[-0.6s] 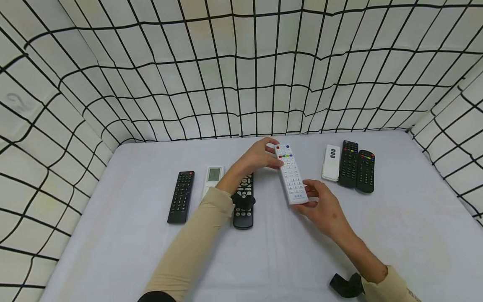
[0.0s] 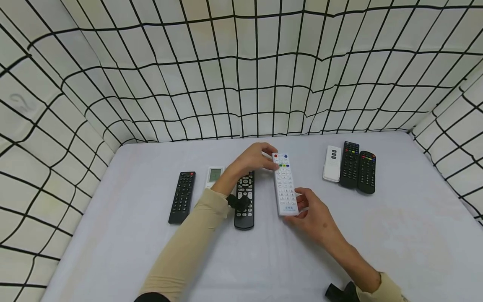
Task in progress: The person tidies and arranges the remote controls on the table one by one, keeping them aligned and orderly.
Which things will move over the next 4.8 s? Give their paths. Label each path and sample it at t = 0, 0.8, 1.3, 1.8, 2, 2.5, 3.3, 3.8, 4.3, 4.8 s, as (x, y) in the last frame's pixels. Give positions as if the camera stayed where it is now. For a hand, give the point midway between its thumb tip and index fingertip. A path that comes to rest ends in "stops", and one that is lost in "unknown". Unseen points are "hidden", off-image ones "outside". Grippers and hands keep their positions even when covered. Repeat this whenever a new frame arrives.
long white remote with colored buttons: (285, 185) (279, 194) stops
left hand: (268, 160) (264, 169) (264, 170) (263, 169) (263, 170) (265, 166) (286, 156) (298, 155) (304, 156) (304, 152)
right hand: (281, 204) (275, 212) (275, 213) (274, 214) (274, 214) (285, 199) (313, 183) (316, 181) stops

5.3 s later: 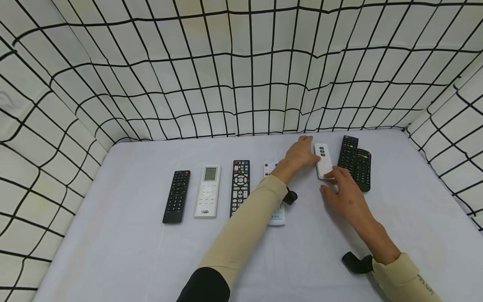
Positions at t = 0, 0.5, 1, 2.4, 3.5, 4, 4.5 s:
small white remote: (324, 161) (322, 162) (321, 168) (318, 179) (307, 192) stops
left hand: (305, 147) (306, 151) (305, 157) (304, 165) (293, 176) stops
right hand: (313, 183) (314, 183) (314, 181) (311, 193) (301, 205) stops

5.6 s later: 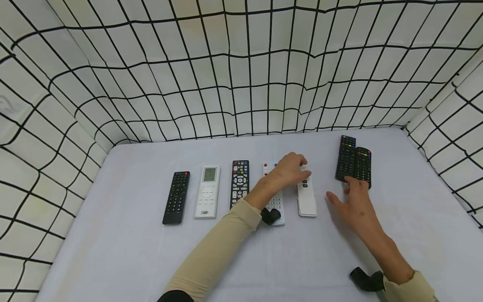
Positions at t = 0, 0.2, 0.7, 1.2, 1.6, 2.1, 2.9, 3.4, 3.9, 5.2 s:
long rectangular black remote: (346, 159) (346, 158) (344, 157) (342, 156) (341, 156) (342, 157) (340, 160) (340, 161) (340, 166) (337, 182)
rounded black remote: (363, 168) (363, 168) (366, 165) (371, 162) (374, 162) (379, 160) stops
left hand: (299, 167) (300, 165) (301, 159) (302, 152) (301, 149) (305, 148) (305, 148) (306, 147) (310, 147) (318, 158)
right hand: (327, 186) (329, 185) (334, 182) (343, 176) (345, 173) (349, 167) (352, 170) (350, 174) (345, 186) (334, 202)

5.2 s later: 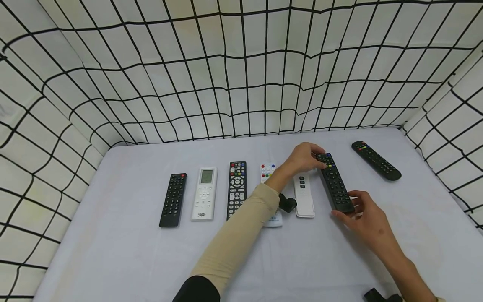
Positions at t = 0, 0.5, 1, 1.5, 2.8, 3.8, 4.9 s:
left hand: (315, 159) (317, 164) (316, 166) (316, 166) (326, 159) (339, 154) (338, 152)
right hand: (331, 203) (330, 209) (330, 210) (330, 209) (378, 176) (385, 170) (376, 169)

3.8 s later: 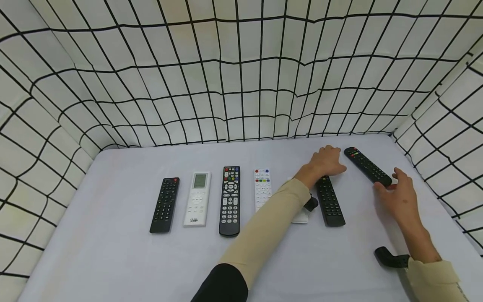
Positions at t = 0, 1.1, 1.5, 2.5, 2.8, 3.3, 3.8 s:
rounded black remote: (368, 166) (362, 170) (361, 171) (362, 184) (362, 190) (363, 198) (362, 198)
left hand: (331, 159) (331, 157) (333, 156) (344, 161) (344, 167) (345, 175) (345, 176)
right hand: (376, 175) (367, 175) (366, 177) (358, 199) (357, 204) (358, 211) (357, 211)

